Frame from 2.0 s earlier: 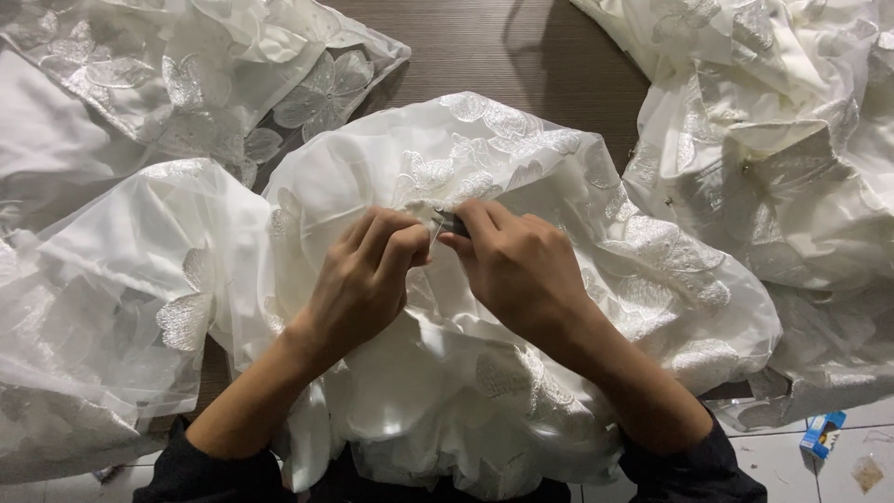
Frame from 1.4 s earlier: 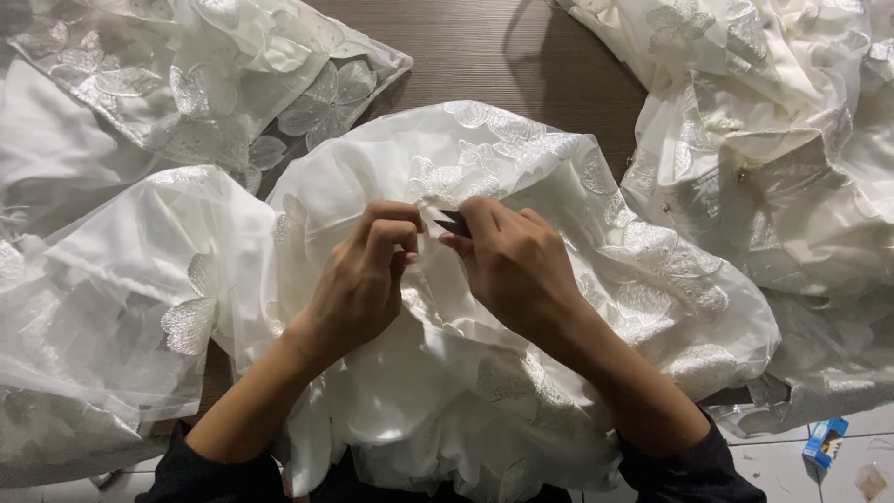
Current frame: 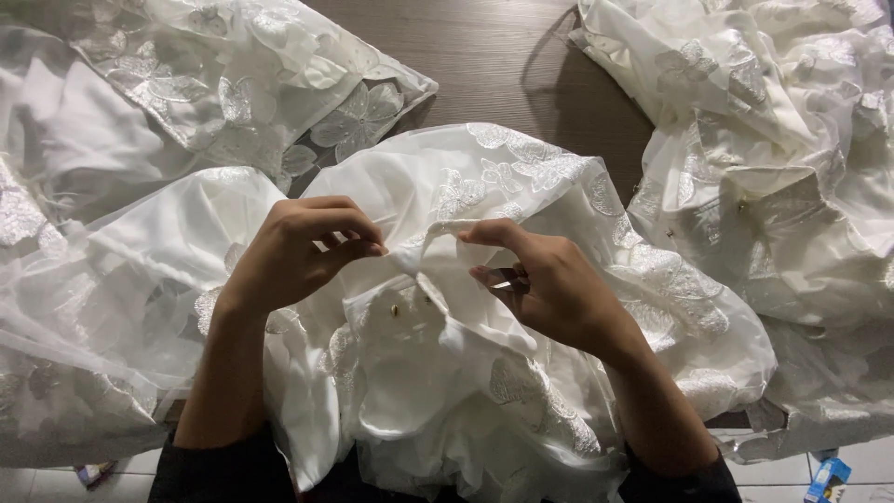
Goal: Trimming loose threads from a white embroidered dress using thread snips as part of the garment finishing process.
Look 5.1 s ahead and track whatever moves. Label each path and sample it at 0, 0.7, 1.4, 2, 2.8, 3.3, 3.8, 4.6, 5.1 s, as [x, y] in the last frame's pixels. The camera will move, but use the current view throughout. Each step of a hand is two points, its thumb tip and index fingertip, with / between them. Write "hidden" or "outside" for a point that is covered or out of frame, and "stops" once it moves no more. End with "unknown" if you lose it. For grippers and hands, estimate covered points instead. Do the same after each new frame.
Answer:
white embroidered dress: [454, 321] [475, 308] [461, 296] [465, 302] [439, 278] [440, 278] [425, 259] [428, 253] [437, 244]
dark metal thread snips: [511, 278] [510, 371] [433, 425] [584, 272] [611, 58] [632, 58] [542, 112] [504, 113] [466, 131]
left hand: [384, 252]/[378, 250] [445, 226]/[427, 230] [378, 193]/[379, 210] [287, 174]/[302, 200] [446, 259]/[514, 206] [505, 195]/[500, 197] [443, 123]/[442, 141] [424, 100]/[412, 107] [437, 115]/[431, 124]
right hand: [474, 278]/[469, 242] [492, 364]/[494, 348] [481, 392]/[427, 367] [553, 289]/[572, 222] [586, 56]/[573, 82] [599, 80]/[597, 54] [470, 118]/[477, 113] [466, 131]/[498, 94] [454, 145]/[472, 130]

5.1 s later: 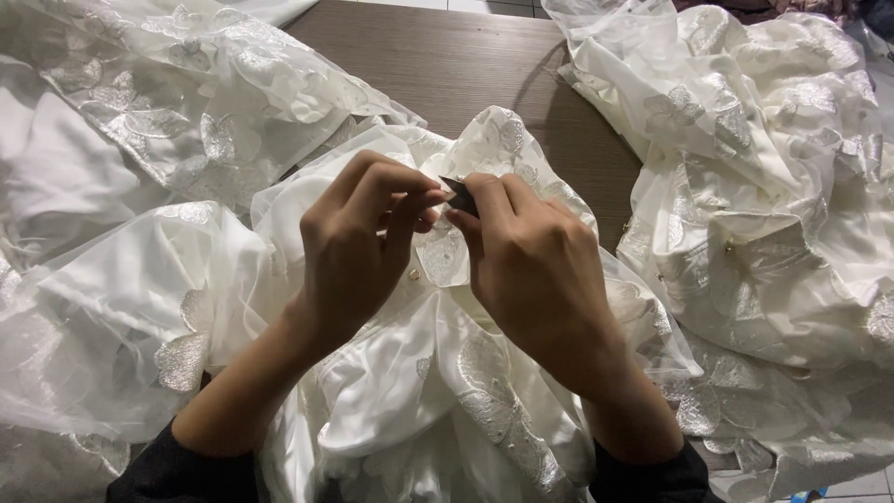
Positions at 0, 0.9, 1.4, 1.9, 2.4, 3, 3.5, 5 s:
white embroidered dress: [433, 321] [439, 325] [437, 336] [438, 347] [442, 349] [434, 317] [443, 308] [489, 299]
dark metal thread snips: [462, 198] [468, 181] [528, 184] [553, 213] [493, 248] [567, 247] [708, 283] hidden
left hand: [434, 188]/[427, 195] [418, 172]/[411, 185] [400, 151]/[374, 89] [442, 228]/[463, 227] [456, 240]/[460, 235] [326, 55]/[321, 70] [331, 25]/outside [482, 380]/[466, 372]
right hand: [450, 212]/[469, 196] [453, 199]/[475, 174] [467, 209]/[478, 182] [492, 267]/[517, 219] [497, 266]/[488, 257] [516, 299]/[546, 221] [678, 272]/[668, 280] unknown

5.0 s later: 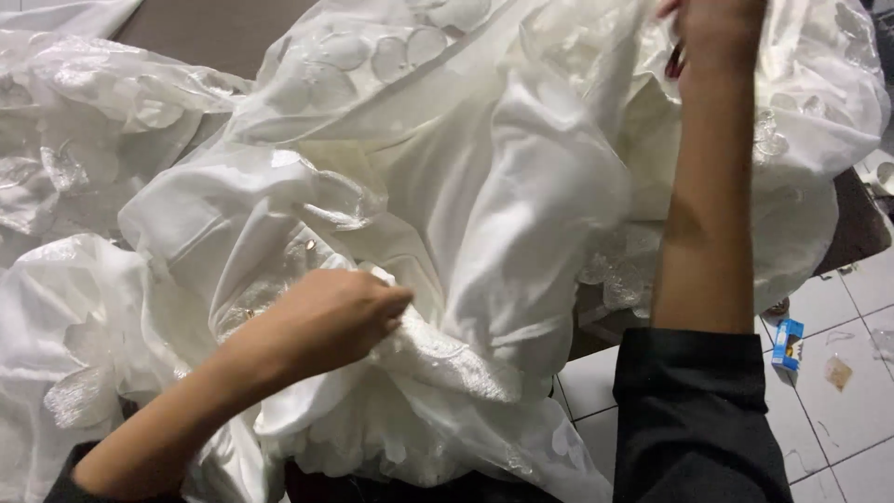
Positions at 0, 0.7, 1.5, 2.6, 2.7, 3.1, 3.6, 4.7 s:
white embroidered dress: [384, 245] [375, 257] [345, 260] [298, 262] [315, 260] [348, 269] [324, 250] [318, 252]
dark metal thread snips: hidden hidden hidden [588, 348] [575, 345] [572, 330] [619, 353] [581, 321]
left hand: [399, 322]/[382, 319] [517, 243]/[505, 255] [206, 47]/[148, 33] [129, 131]/[117, 139] [125, 150]/[117, 142] [359, 219]/[368, 174] [520, 292]/[506, 288] [501, 290]/[503, 278]

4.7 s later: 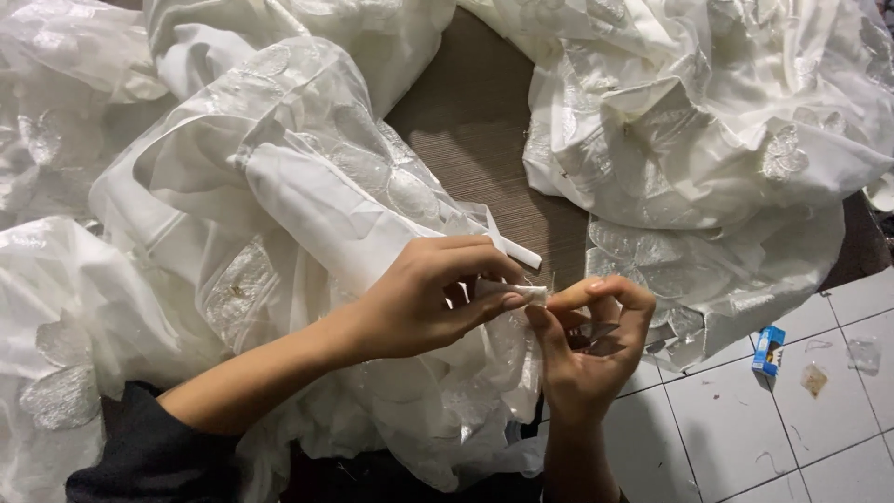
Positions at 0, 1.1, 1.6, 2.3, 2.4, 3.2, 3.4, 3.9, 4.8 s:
dark metal thread snips: [598, 335] [578, 309] [572, 312] [565, 317] [557, 313] [585, 282] [563, 299] [538, 284] [532, 279]
left hand: [518, 301]/[519, 288] [512, 273]/[522, 265] [507, 266]/[510, 258] [500, 297]/[501, 306] [502, 298]/[501, 308] [504, 274]/[515, 273] [504, 268]/[515, 262] [505, 279]/[523, 270] [504, 277]/[525, 270]
right hand: [531, 307]/[587, 291] [543, 298]/[555, 273] [541, 312]/[515, 291] [554, 331]/[559, 312] [546, 329]/[552, 312] [579, 292]/[567, 294] [553, 303]/[542, 305] [534, 291]/[517, 293] [535, 287]/[519, 298]

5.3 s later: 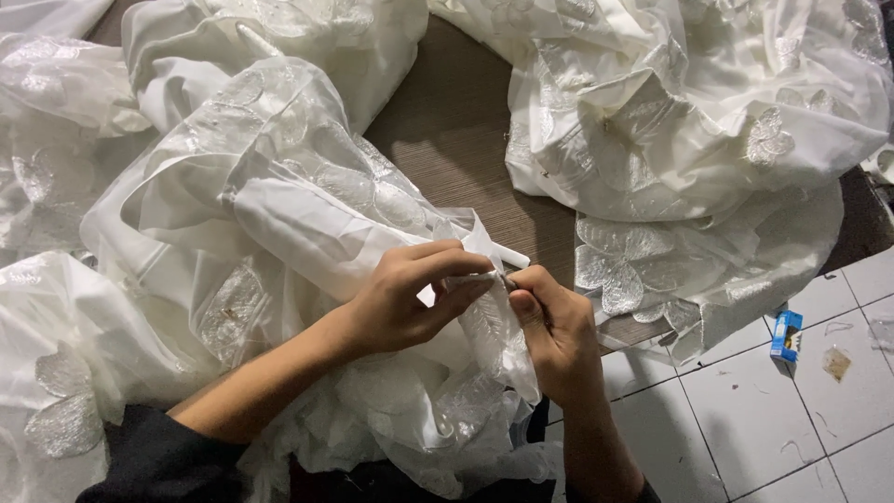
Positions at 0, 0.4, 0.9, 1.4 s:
dark metal thread snips: [513, 285] [508, 283] [510, 284] [534, 281]
right hand: [517, 292]/[503, 307] [513, 291]/[498, 304] [510, 292]/[497, 302] [517, 290]/[526, 281]

